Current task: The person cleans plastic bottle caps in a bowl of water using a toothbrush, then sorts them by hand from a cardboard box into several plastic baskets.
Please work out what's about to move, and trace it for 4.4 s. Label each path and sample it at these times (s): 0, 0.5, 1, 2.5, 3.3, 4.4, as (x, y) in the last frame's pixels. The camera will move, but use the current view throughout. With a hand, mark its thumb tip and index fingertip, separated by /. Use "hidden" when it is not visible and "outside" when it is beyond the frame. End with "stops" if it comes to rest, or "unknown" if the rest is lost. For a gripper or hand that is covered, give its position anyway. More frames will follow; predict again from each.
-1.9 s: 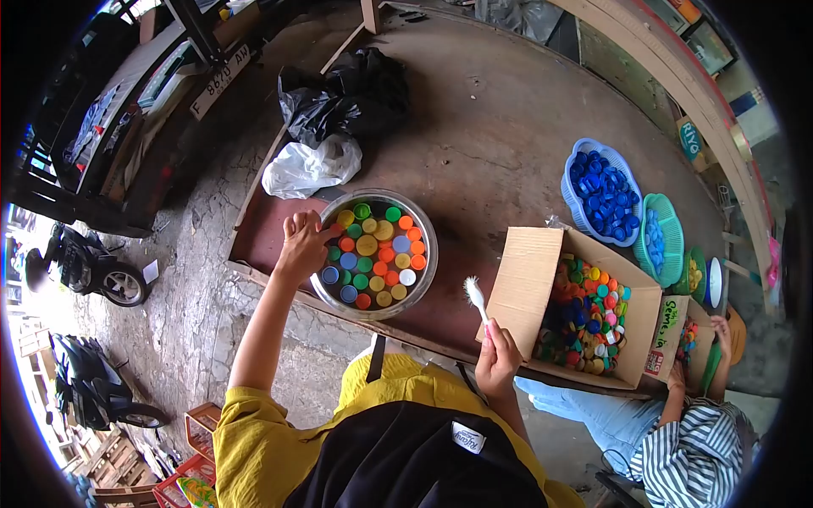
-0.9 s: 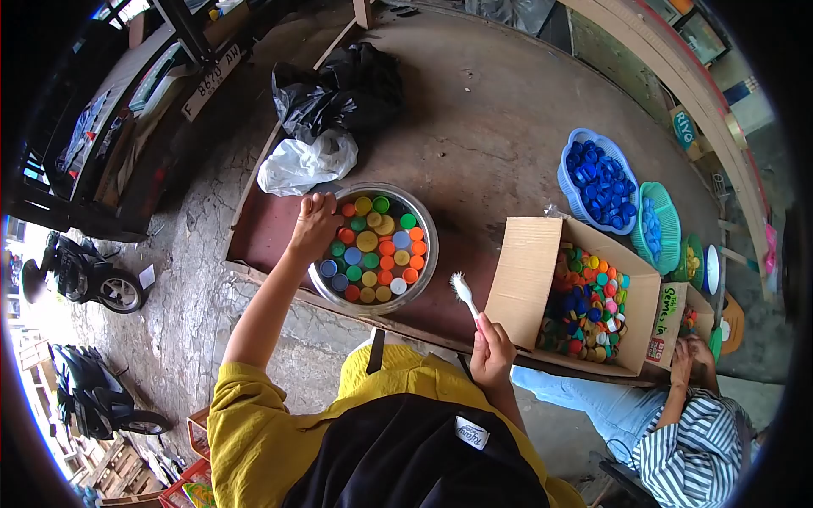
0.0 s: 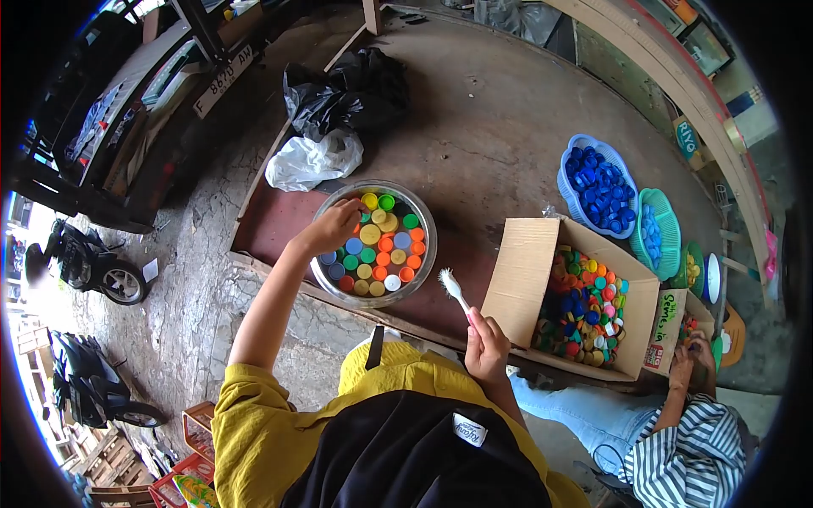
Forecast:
white and pink toothbrush: (457, 295) (469, 302) (466, 306) (413, 269) (434, 262) (420, 252)
dark blue bottle cap: (348, 206) (365, 192) (381, 198) (389, 257) (392, 250) (383, 251)
left hand: (359, 216)/(363, 209) (368, 207)/(369, 178) (386, 216)/(376, 167) (400, 270)/(333, 216) (396, 261)/(377, 226) (369, 246)/(390, 245)
right hand: (469, 327)/(471, 307) (479, 335)/(482, 314) (480, 336)/(480, 316) (446, 301)/(432, 280) (452, 294)/(448, 267) (442, 292)/(437, 262)

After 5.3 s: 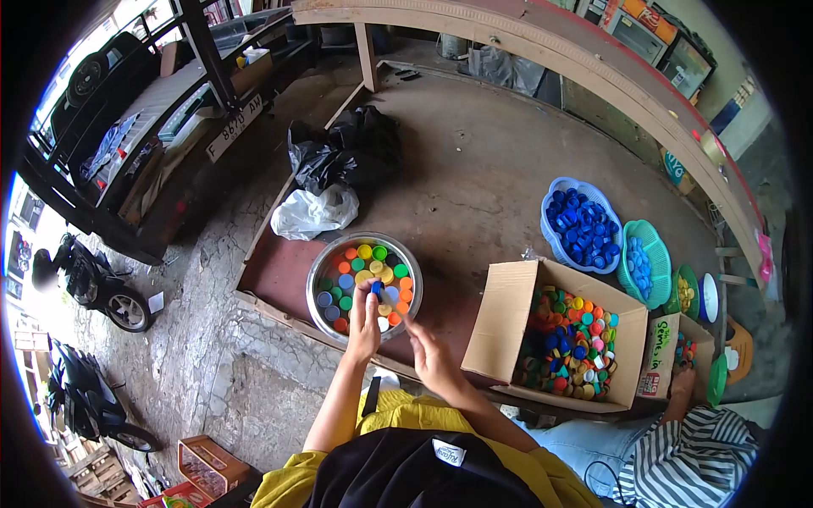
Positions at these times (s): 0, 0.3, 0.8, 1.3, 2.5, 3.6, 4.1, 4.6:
white and pink toothbrush: (399, 311) (409, 291) (429, 274) (428, 271) (480, 329) (454, 330) (462, 330) (475, 337)
pale blue bottle cap: (392, 294) (392, 294) (392, 294) (392, 294) (392, 294) (366, 233) (380, 245) (370, 265)
left hand: (368, 293)/(378, 284) (371, 292)/(375, 278) (363, 287)/(381, 283) (368, 287)/(391, 284) (388, 291)/(393, 276) (367, 244)/(366, 221) (381, 258)/(376, 237) (367, 272)/(367, 254)
right hand: (412, 338)/(406, 316) (422, 322)/(420, 298) (436, 314)/(435, 289) (440, 309)/(443, 283) (488, 364)/(490, 342) (463, 361)/(465, 339) (470, 362)/(473, 338) (483, 370)/(485, 348)

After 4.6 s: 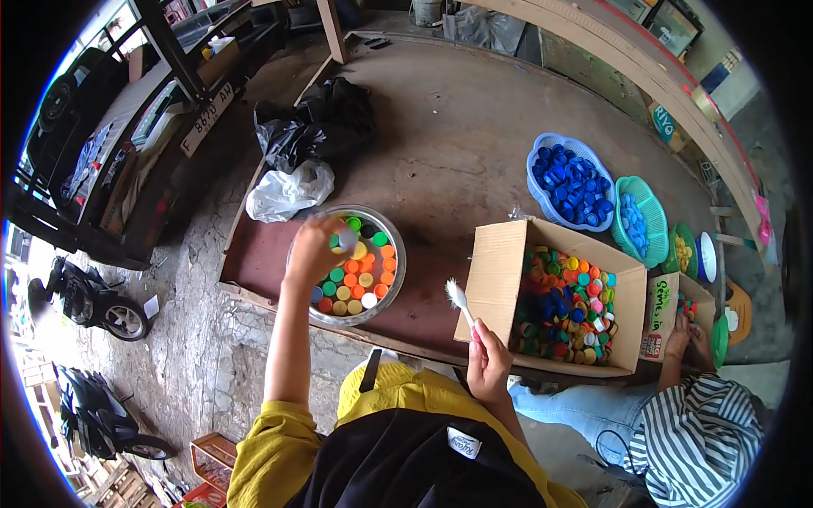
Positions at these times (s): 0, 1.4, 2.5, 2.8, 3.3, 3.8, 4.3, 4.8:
white and pink toothbrush: (464, 307) (391, 256) (391, 246) (392, 247) (383, 261) (385, 257) (392, 254) (396, 248)
pale blue bottle cap: (347, 239) (355, 266) (356, 265) (350, 261) (355, 265) (357, 266) (357, 265) (370, 267)
left hand: (344, 247)/(342, 228) (336, 260)/(363, 259) (339, 258)/(364, 260) (337, 257)/(356, 259) (364, 276)/(308, 234) (366, 279)/(305, 233) (367, 278)/(302, 232) (376, 279)/(312, 231)
right hand: (474, 342)/(475, 319) (411, 299)/(402, 269) (405, 283)/(400, 254) (411, 285)/(405, 259) (416, 302)/(400, 274) (422, 285)/(397, 261) (427, 288)/(403, 261) (434, 284)/(407, 259)

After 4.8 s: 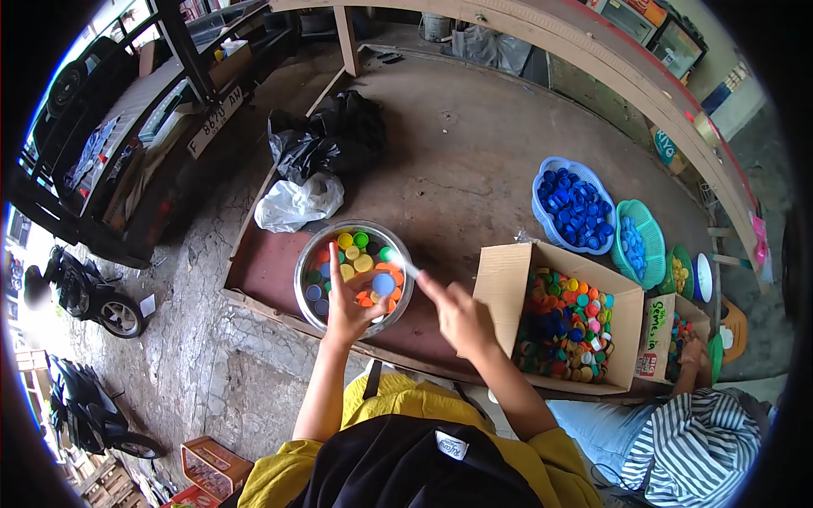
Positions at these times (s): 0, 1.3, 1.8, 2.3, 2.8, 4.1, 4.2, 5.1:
white and pink toothbrush: (408, 267) (477, 328) (429, 314) (423, 316) (431, 318) (395, 288) (401, 283) (382, 293)
light blue bottle cap: (314, 293) (314, 293) (314, 293) (321, 269) (345, 263) (369, 279) stops
left hand: (387, 296)/(326, 246) (349, 289)/(347, 275) (312, 303)/(308, 282) (318, 283)/(317, 260) (348, 273)/(346, 251) (376, 292)/(366, 269) stops
right hand: (443, 303)/(419, 278) (486, 359)/(487, 338) (444, 344)/(440, 323) (436, 346)/(433, 325) (444, 349)/(443, 328) (421, 325)/(411, 298) (422, 318)/(413, 292) (418, 325)/(400, 302)

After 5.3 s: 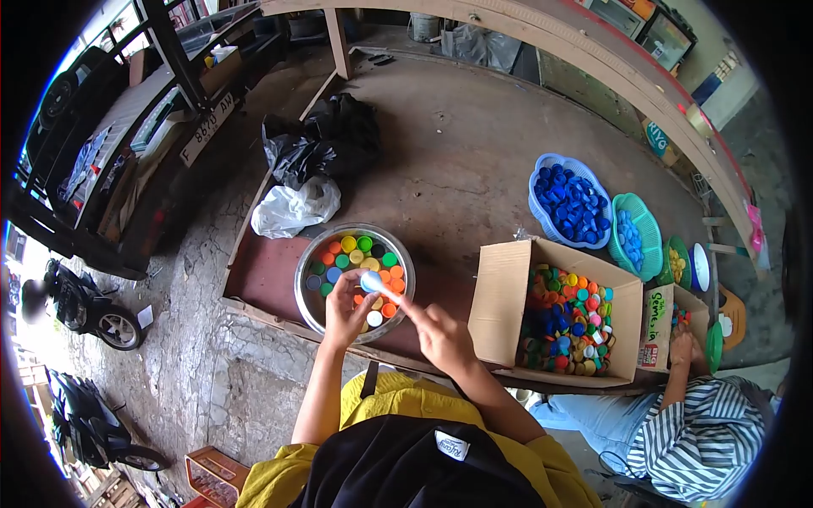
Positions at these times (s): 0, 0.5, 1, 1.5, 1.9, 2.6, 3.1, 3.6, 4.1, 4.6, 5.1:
white and pink toothbrush: (386, 292) (374, 300) (395, 305) (399, 294) (372, 298) (410, 277) (397, 277) (453, 281) (436, 317) (430, 314) (416, 308)
light blue bottle cap: (370, 281) (370, 282) (374, 279) (370, 296) (355, 287) (362, 287) (369, 285) (406, 295) hidden hidden hidden
left hand: (377, 295)/(367, 274) (377, 294)/(365, 273) (380, 290)/(371, 274) (373, 304)/(374, 286) (352, 292)/(365, 290) (345, 279)/(370, 295) (350, 277)/(372, 295) (394, 293)/(409, 307) (570, 347)/(575, 286) (333, 279)/(327, 263) (340, 284)/(333, 267)
right hand: (420, 322)/(404, 299) (417, 326)/(392, 306) (405, 324)/(399, 298) (430, 333)/(414, 302) (408, 328)/(394, 300) (426, 311)/(420, 281) (420, 315)/(411, 286) (457, 317)/(460, 295) (449, 348)/(448, 324) (443, 342)/(443, 320) (428, 338)/(428, 315)

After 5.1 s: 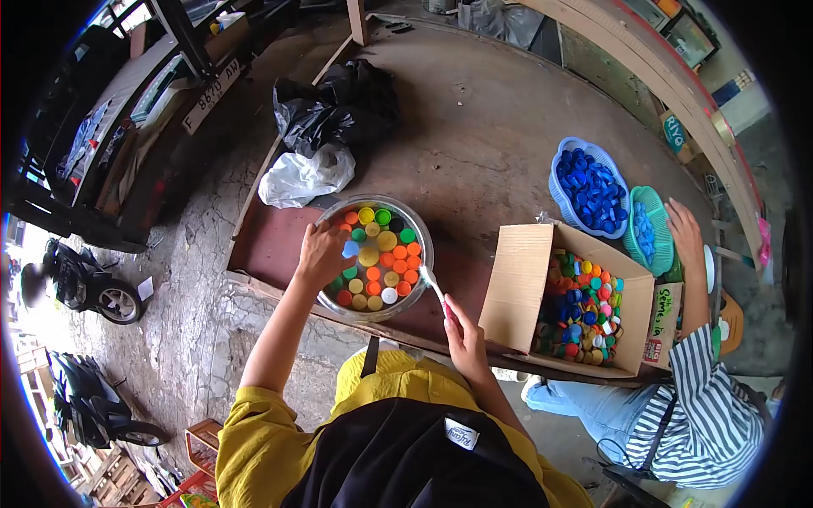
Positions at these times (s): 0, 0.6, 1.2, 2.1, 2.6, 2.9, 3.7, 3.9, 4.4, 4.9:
white and pink toothbrush: (436, 288) (447, 291) (450, 296) (380, 273) (387, 266) (404, 255) (395, 266) (425, 245) (392, 280) (403, 271)
light blue bottle cap: (349, 249) (379, 226) (385, 251) (364, 262) (369, 260) (373, 262) (375, 253) (385, 254) (382, 264) (381, 264)
left hand: (354, 259)/(347, 240) (381, 247)/(378, 222) (394, 261)/(391, 240) (349, 259)/(371, 260) (353, 256)/(377, 258) (356, 257)/(381, 260) (360, 252)/(379, 249) (387, 264)/(383, 248) (386, 276)/(333, 230) (382, 280)/(332, 232)
right hand: (446, 319)/(448, 296) (457, 326)/(459, 301) (464, 327)/(464, 301) (413, 303)/(396, 277) (417, 297)/(401, 270) (424, 286)/(416, 261) (424, 303)/(413, 278) (445, 279)/(441, 250) (442, 303)/(418, 280) (439, 301)/(422, 275)

